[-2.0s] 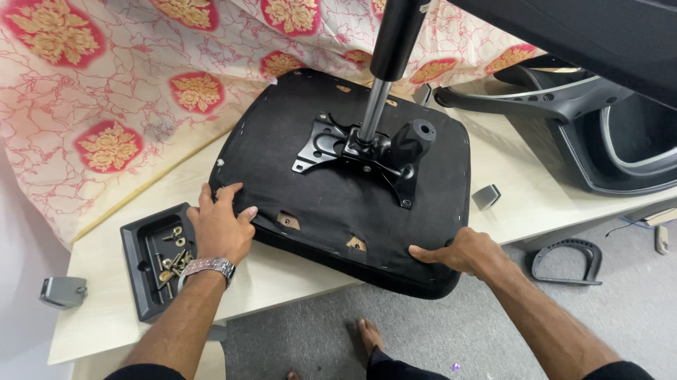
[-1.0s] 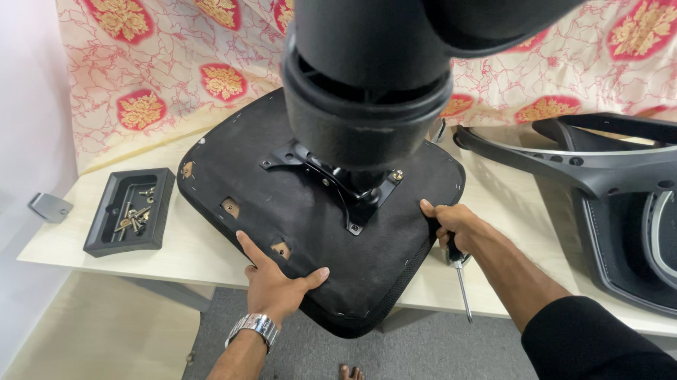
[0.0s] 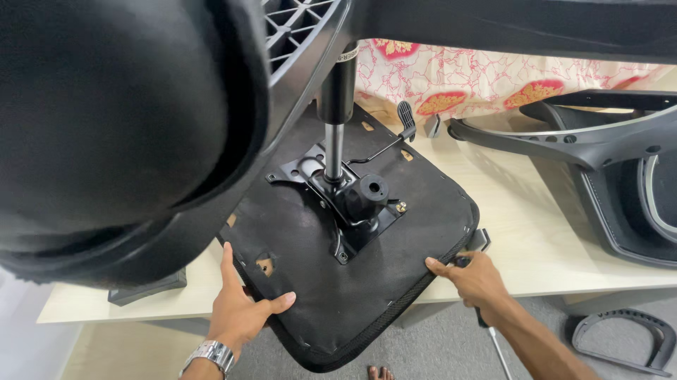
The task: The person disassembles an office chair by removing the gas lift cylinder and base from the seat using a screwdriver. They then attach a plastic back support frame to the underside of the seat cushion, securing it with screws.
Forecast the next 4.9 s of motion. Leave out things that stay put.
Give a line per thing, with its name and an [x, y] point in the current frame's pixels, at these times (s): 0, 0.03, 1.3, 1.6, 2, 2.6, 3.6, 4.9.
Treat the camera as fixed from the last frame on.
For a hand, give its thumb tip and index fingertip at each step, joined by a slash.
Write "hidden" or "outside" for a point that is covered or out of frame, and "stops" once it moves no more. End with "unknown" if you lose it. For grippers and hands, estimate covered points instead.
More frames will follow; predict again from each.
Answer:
black office chair seat with gas lift and base: [341, 224] [341, 224] [331, 236] [332, 228] [333, 230] [335, 225] [327, 218] [325, 230]
black-handled screwdriver: [489, 323] [490, 318] [506, 276] [513, 299] [456, 246] [397, 201] [395, 137] [437, 213]
left hand: [293, 296]/[221, 247] [294, 296]/[222, 251] [255, 297]/[211, 282] [244, 278]/[218, 255] [240, 269]/[213, 251] [242, 258]/[214, 239] [241, 256]/[207, 249] [233, 280]/[211, 304]
right hand: [428, 265]/[449, 282] [430, 258]/[457, 268] [433, 256]/[470, 255] [437, 269]/[469, 277] [419, 264]/[465, 253] [341, 144]/[374, 107] [308, 93]/[332, 85] [413, 212]/[422, 210]

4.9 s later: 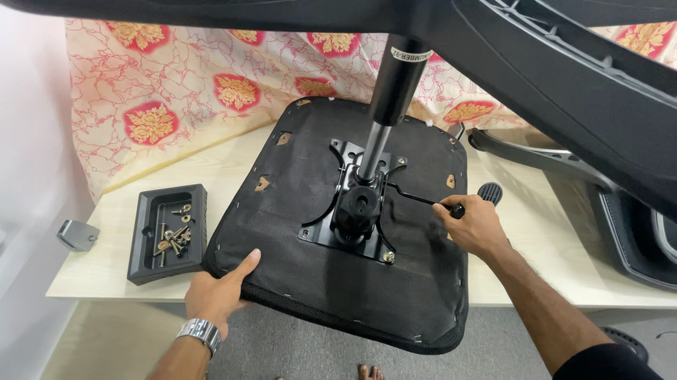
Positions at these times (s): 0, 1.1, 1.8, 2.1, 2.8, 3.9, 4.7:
black office chair seat with gas lift and base: [349, 216] [334, 221] [330, 219] [343, 219] [362, 209] [383, 201] [366, 199]
black-handled screwdriver: [457, 212] [442, 233] [419, 238] [444, 235] [428, 257] [508, 172] [471, 232]
left hand: [257, 255]/[229, 277] [280, 245]/[237, 250] [250, 217]/[212, 207] [336, 303]/[288, 244] [321, 263]/[293, 210] [306, 245]/[286, 197] [331, 279]/[285, 219]
right hand: [435, 209]/[441, 208] [424, 226]/[433, 228] [399, 239]/[412, 236] [414, 235]/[433, 236] [423, 265]/[425, 269] [535, 68]/[532, 59] [439, 233]/[475, 203]

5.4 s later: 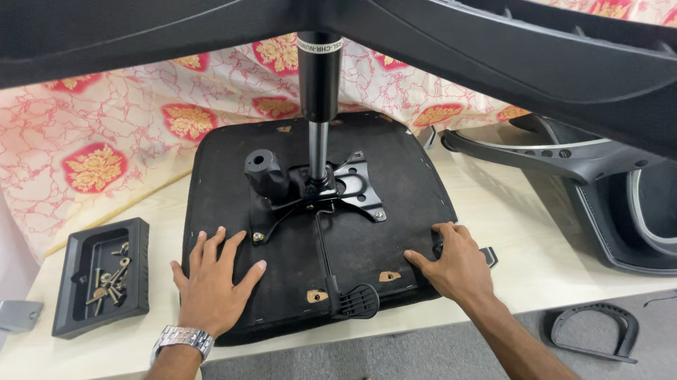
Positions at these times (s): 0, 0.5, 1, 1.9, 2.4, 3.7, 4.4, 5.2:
black-handled screwdriver: [439, 247] [458, 227] [405, 246] [259, 192] [255, 196] [248, 202] [235, 194] [237, 193]
left hand: [267, 269]/[241, 235] [251, 258]/[195, 234] [250, 266]/[189, 241] [249, 277]/[244, 233] [258, 286]/[257, 245] [252, 235]/[247, 206] [251, 217]/[242, 204] [263, 217]/[240, 202]
right hand: [406, 256]/[439, 232] [425, 236]/[459, 223] [382, 197]/[384, 210] [228, 194]/[246, 193] [225, 203]/[246, 200] [237, 211]/[231, 175] [216, 207]/[214, 172] [207, 193]/[209, 148]

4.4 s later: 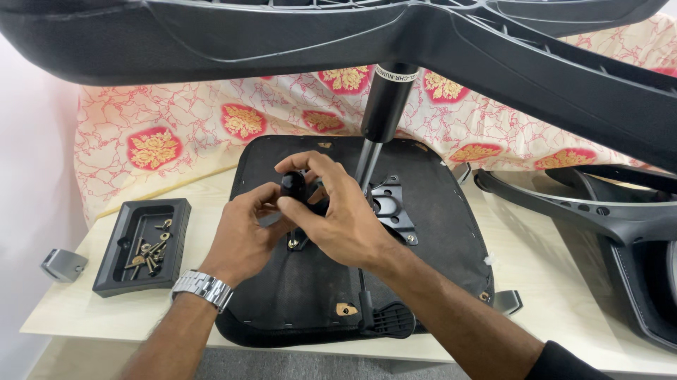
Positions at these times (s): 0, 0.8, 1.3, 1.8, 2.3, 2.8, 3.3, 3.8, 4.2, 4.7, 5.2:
left hand: [300, 218]/[292, 204] [309, 219]/[289, 202] [314, 220]/[289, 207] [317, 207]/[300, 197] [308, 210]/[289, 200] [306, 201]/[296, 198] [305, 209]/[302, 198] [306, 211]/[297, 203] [304, 216]/[298, 199] [305, 212]/[297, 192] [301, 217]/[297, 198]
right hand: [281, 204]/[283, 172] [274, 190]/[279, 149] [283, 191]/[278, 171] [282, 182]/[278, 162] [281, 173]/[273, 151] [283, 170]/[272, 144] [292, 175]/[273, 158] [291, 187]/[288, 161] [292, 186]/[283, 160] [295, 185]/[277, 155] [291, 187]/[271, 154]

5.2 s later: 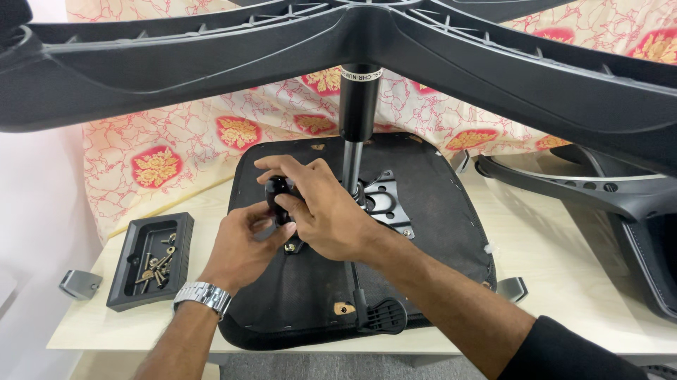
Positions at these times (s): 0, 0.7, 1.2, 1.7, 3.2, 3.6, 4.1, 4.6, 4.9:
black-handled screwdriver: [279, 204] [308, 222] [352, 228] [375, 234] [383, 233] [404, 243] stops
brass screw: [289, 247] [292, 249] [288, 244] [281, 238] [158, 276] hidden hidden hidden hidden
brass washer: hidden hidden hidden [292, 251] [292, 251] [292, 251] [289, 253] [221, 283] [162, 271]
left hand: [296, 227]/[291, 208] [293, 259]/[293, 241] [295, 245]/[285, 249] [289, 233]/[276, 246] [180, 272]/[168, 265] [288, 263]/[287, 252] [294, 255]/[293, 255] [225, 284]/[223, 285] [166, 274]/[162, 273]
right hand: [276, 200]/[254, 169] [308, 219]/[311, 203] [379, 220]/[376, 219] [406, 237]/[401, 243] [411, 262]/[399, 244] [428, 253]/[418, 259] stops

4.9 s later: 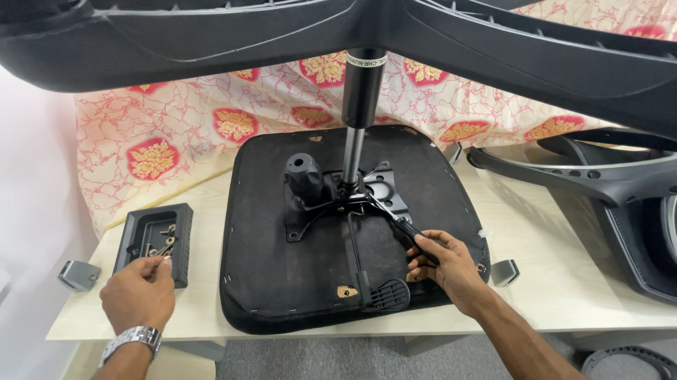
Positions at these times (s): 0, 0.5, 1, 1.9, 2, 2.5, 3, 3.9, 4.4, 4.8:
black office chair seat with gas lift and base: [351, 226] [351, 226] [352, 221] [371, 222] [371, 222] [358, 214] [357, 216] stops
black-handled screwdriver: [403, 225] [405, 227] [444, 185] [433, 189] [434, 189] [439, 181] [440, 181] [422, 182] stops
left hand: [166, 263]/[161, 262] [253, 259]/[232, 249] [287, 274]/[252, 248] [306, 204]/[274, 209] [334, 164]/[292, 152] [369, 106]/[346, 81] [374, 110]/[343, 86] [282, 252]/[256, 232] stops
right hand: [421, 237]/[416, 239] [422, 239]/[418, 240] [463, 180]/[457, 185] [435, 180]/[440, 184] [434, 180]/[441, 185] [442, 165]/[449, 181] [434, 161]/[452, 179] [419, 183]/[422, 167] [421, 166]/[436, 163] [431, 188]/[424, 179]

